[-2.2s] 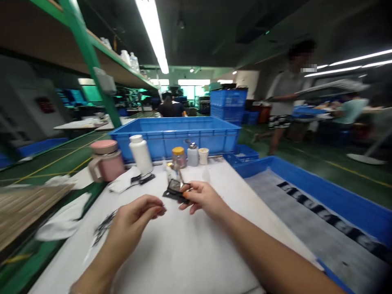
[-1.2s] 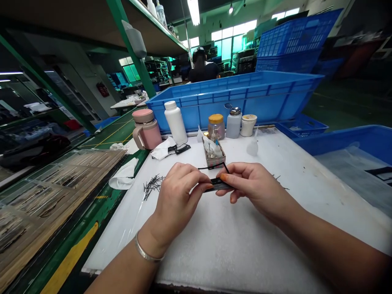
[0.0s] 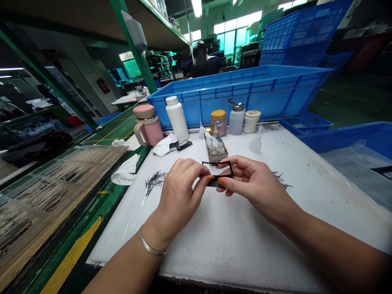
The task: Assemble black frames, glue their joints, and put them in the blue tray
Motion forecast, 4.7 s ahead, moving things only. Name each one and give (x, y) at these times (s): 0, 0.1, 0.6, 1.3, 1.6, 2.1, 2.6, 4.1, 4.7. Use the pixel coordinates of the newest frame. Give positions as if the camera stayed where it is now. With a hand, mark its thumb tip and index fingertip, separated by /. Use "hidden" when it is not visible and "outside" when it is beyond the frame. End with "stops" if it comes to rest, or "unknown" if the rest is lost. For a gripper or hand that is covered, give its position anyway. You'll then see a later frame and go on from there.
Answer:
left hand: (210, 176)/(208, 180) (211, 177)/(209, 180) (212, 173)/(204, 167) (213, 174)/(209, 177) (214, 175)/(211, 175) stops

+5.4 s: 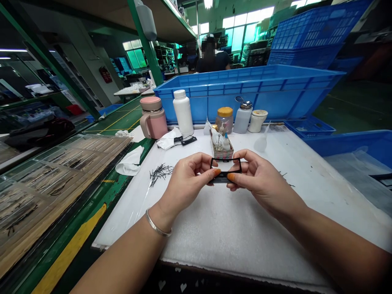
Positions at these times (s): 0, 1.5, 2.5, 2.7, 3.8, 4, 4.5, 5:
black plastic frame: (225, 171) (223, 168) (229, 169) (234, 170) (221, 165) (220, 162) (216, 160) (220, 162)
translucent glue squeeze bottle: (261, 144) (261, 144) (261, 144) (261, 144) (261, 144) (261, 144) (274, 121) (269, 155)
left hand: (222, 169)/(217, 168) (217, 166)/(216, 161) (227, 176)/(216, 147) (223, 179)/(236, 170) (223, 169)/(221, 166) (220, 167)/(221, 164) (214, 162)/(217, 160) (217, 165)/(222, 164)
right hand: (227, 173)/(231, 161) (232, 162)/(227, 165) (237, 161)/(233, 169) (237, 162)/(234, 170) (258, 142)/(253, 140) (271, 134)/(278, 124) (270, 128)/(270, 126) (267, 165)/(272, 151)

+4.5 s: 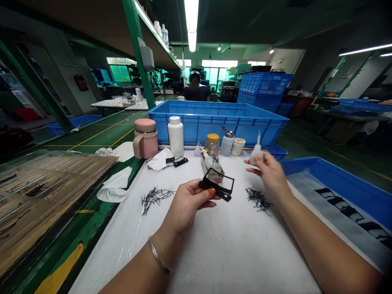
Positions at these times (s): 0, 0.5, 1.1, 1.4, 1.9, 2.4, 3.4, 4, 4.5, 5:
translucent glue squeeze bottle: (257, 154) (266, 187) (256, 196) (256, 196) (255, 196) (255, 197) (261, 200) stops
right hand: (253, 158)/(252, 155) (261, 192)/(264, 181) (250, 201)/(252, 188) (251, 199)/(251, 190) (250, 199)/(251, 191) (249, 198)/(251, 191) (254, 202)/(256, 194) stops

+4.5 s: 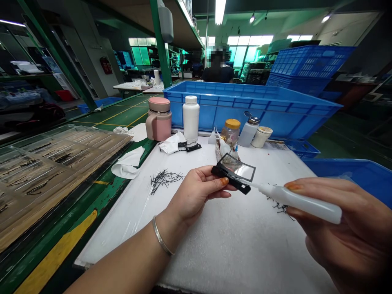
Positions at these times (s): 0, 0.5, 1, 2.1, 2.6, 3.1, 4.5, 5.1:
black plastic frame: (234, 174) (234, 174) (234, 174) (234, 174) (234, 174) (224, 165) (224, 164) (221, 161)
translucent glue squeeze bottle: (301, 203) (303, 204) (302, 204) (302, 205) (303, 205) (276, 217) (274, 163) (274, 163)
left hand: (233, 180)/(234, 176) (232, 180)/(234, 175) (232, 180)/(234, 176) (232, 180)/(234, 176) (232, 180)/(234, 175) (223, 170)/(224, 165) (223, 169)/(226, 164) (221, 167)/(222, 162)
right hand: (284, 202)/(292, 193) (287, 202)/(292, 194) (287, 203)/(291, 195) (289, 204)/(292, 197) (290, 204)/(291, 194) (274, 221)/(269, 212) (277, 156)/(289, 146) (236, 148)/(237, 144)

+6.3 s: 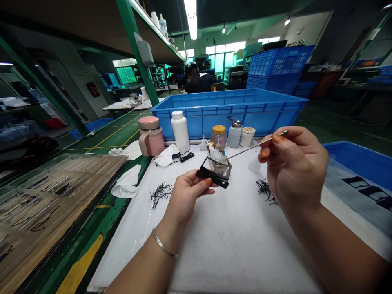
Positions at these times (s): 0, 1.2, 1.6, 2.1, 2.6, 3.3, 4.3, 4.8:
black plastic frame: (214, 173) (217, 176) (217, 176) (217, 176) (215, 174) (196, 163) (229, 189) (242, 214)
thin metal rod tool: (254, 145) (237, 159) (238, 161) (240, 160) (250, 153) (220, 154) hidden hidden
left hand: (214, 178)/(215, 174) (217, 180)/(218, 178) (217, 180)/(218, 176) (217, 180)/(218, 176) (215, 180)/(216, 175) (198, 167)/(195, 158) unknown
right hand: (271, 139)/(273, 137) (250, 151)/(249, 150) (249, 153)/(248, 152) (252, 151)/(251, 151) (266, 143)/(266, 144) (224, 150)/(222, 150) (241, 183)/(241, 183) (250, 212)/(253, 214)

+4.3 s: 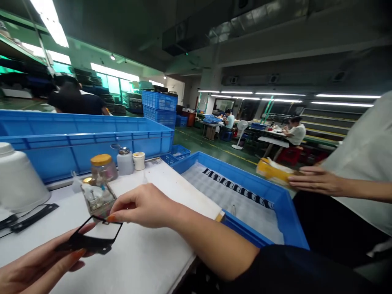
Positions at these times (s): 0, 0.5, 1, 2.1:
black plastic frame: (92, 237) (113, 255) (115, 286) outside
right hand: (109, 220)/(112, 219) (122, 246)/(128, 244) (123, 275)/(132, 271) (130, 282)/(135, 283)

